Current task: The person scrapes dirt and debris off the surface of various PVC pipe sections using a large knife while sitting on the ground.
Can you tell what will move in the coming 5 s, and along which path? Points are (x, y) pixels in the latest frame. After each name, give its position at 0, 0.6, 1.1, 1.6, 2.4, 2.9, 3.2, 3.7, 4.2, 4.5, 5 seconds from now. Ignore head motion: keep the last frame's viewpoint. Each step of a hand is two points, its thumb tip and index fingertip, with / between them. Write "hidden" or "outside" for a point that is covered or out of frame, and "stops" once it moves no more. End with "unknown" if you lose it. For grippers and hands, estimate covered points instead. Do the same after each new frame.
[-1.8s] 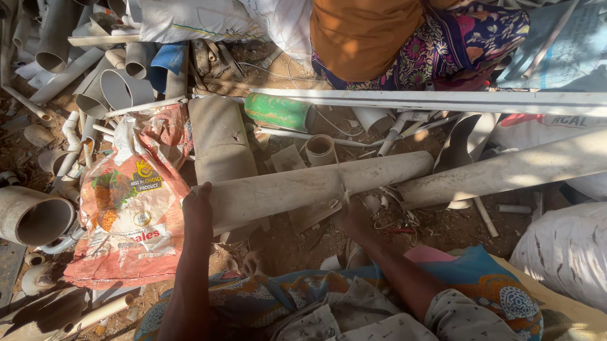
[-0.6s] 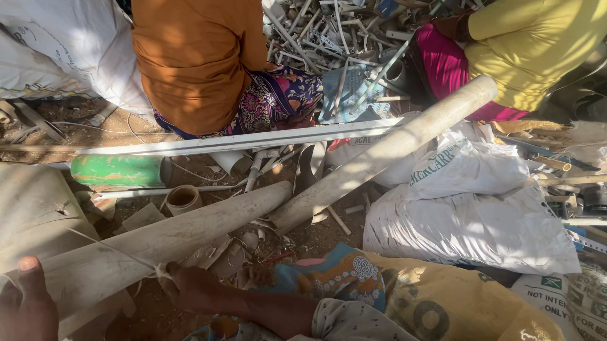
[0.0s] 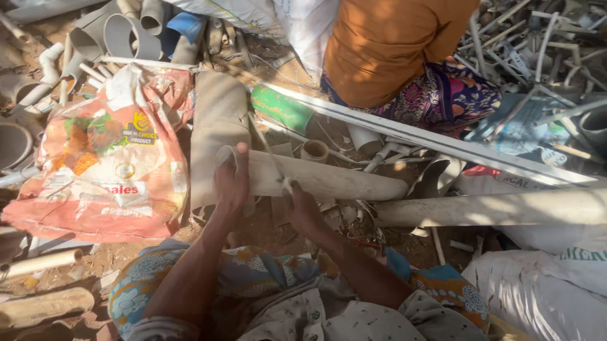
long off-white PVC pipe with rust stain: (313, 178) (321, 168) (319, 164) (317, 156) (324, 155) (326, 152) (323, 162) (326, 153) (323, 164) (327, 168) (321, 158)
large knife: (277, 169) (330, 177) (314, 171) (343, 175) (296, 177) (297, 175) (351, 176) (351, 167) (338, 173) (263, 174) (266, 166)
left hand: (242, 147)/(242, 160) (256, 157)/(249, 152) (228, 145)/(219, 162) (233, 140)/(228, 144) (240, 135)/(236, 140) (238, 135)/(242, 142) (224, 136)/(228, 150) (232, 140)/(235, 149) (231, 133)/(234, 143) (237, 139)/(243, 150) (260, 154)/(253, 142)
right hand: (287, 190)/(292, 188) (328, 187)/(332, 186) (318, 191)/(322, 188) (341, 182)/(344, 183) (307, 192)/(310, 187) (312, 187)/(307, 190) (343, 190)/(345, 190) (341, 183)/(344, 186) (336, 189)/(330, 195) (278, 192)/(279, 199) (281, 188)/(281, 196)

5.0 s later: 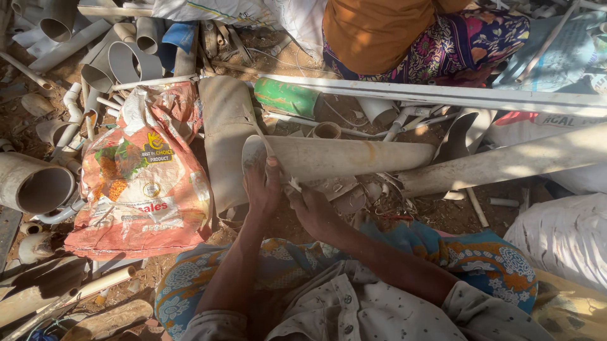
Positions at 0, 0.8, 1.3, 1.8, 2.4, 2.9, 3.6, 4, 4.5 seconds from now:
long off-white PVC pipe with rust stain: (337, 157) (332, 170) (344, 160) (349, 156) (342, 163) (357, 162) (342, 170) (343, 153) (343, 157)
large knife: (283, 170) (332, 177) (322, 164) (312, 175) (322, 175) (280, 171) (311, 178) (324, 166) (347, 164)
left hand: (274, 160)/(267, 148) (237, 151)/(253, 158) (250, 150)/(258, 165) (255, 153)/(258, 170) (243, 139)/(244, 156) (256, 145)/(265, 165) (246, 151)/(246, 161) (271, 150)/(271, 155) (253, 143)/(260, 153)
right hand: (298, 191)/(301, 199) (335, 193)/(341, 190) (332, 184)/(335, 187) (322, 193)/(322, 189) (336, 191)/(333, 200) (300, 191)/(296, 195) (324, 197)/(321, 200) (332, 187)/(329, 200) (350, 187)/(352, 178)

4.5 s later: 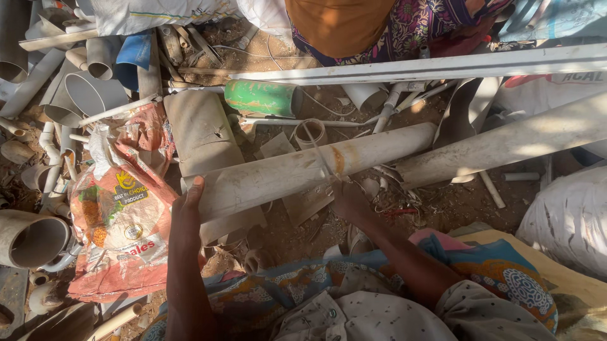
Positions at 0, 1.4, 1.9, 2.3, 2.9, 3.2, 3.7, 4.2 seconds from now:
long off-white PVC pipe with rust stain: (308, 169) (309, 183) (306, 176) (306, 175) (308, 168) (305, 172) (314, 171) (305, 176)
large knife: (323, 166) (287, 181) (245, 198) (322, 166) (305, 174) (333, 170) (267, 185) (266, 199)
left hand: (198, 181)/(213, 186) (183, 191)/(199, 186) (204, 186)/(219, 199) (209, 188)/(215, 207) (201, 191)/(210, 210) (170, 190)/(199, 191) (181, 188)/(212, 213) (196, 189)/(202, 193)
right hand: (331, 191)/(332, 178) (298, 202)/(307, 214) (275, 213)/(283, 221) (325, 186)/(331, 204) (311, 186)/(316, 206) (333, 201)/(340, 189) (285, 201)/(293, 210) (287, 209)/(293, 212)

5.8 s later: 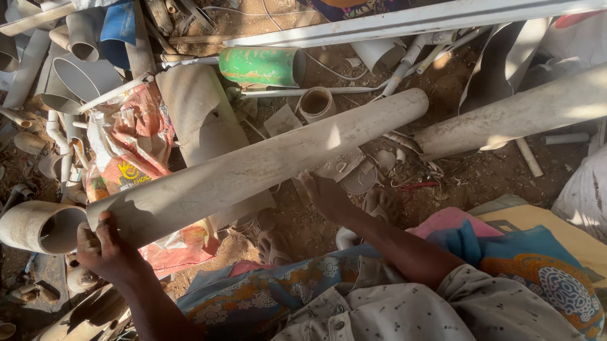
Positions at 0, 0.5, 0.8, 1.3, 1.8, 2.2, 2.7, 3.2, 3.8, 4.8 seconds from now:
long off-white PVC pipe with rust stain: (268, 163) (275, 165) (280, 168) (277, 166) (246, 168) (251, 178) (253, 164) (264, 175) (267, 174) (256, 181)
large knife: (289, 166) (323, 150) (309, 165) (310, 164) (288, 160) (273, 175) (306, 151) (325, 156) (320, 160) (378, 142)
left hand: (105, 220)/(112, 223) (111, 211)/(111, 214) (121, 211)/(124, 213) (120, 211)/(123, 213) (78, 229)/(84, 233) (67, 231)/(76, 235) (81, 226)/(97, 231) (88, 221)/(104, 230) (103, 218)/(109, 223) (91, 224)/(97, 227)
right hand: (317, 174)/(314, 176) (326, 167)/(331, 171) (319, 170)/(322, 183) (324, 175)/(328, 181) (311, 163)/(316, 177) (301, 180)/(309, 194) (319, 165)/(322, 179) (330, 164)/(336, 186) (325, 165)/(334, 186) (372, 150)/(368, 176)

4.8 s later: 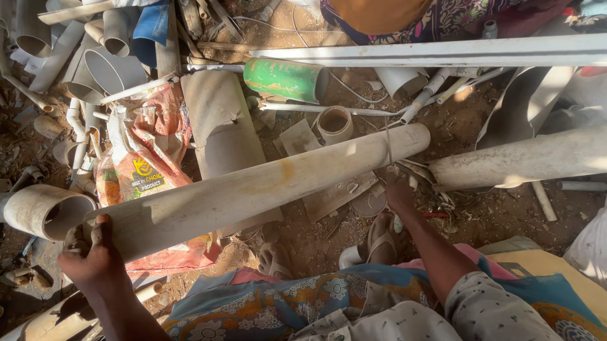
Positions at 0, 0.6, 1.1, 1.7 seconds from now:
large knife: (390, 156) (377, 151) (353, 157) (326, 143)
left hand: (101, 216)/(106, 219) (98, 206)/(112, 208) (129, 209)/(134, 216) (125, 209)/(148, 211)
right hand: (383, 164)/(377, 190) (371, 166)/(372, 187) (346, 167)/(350, 189) (333, 163)/(338, 192)

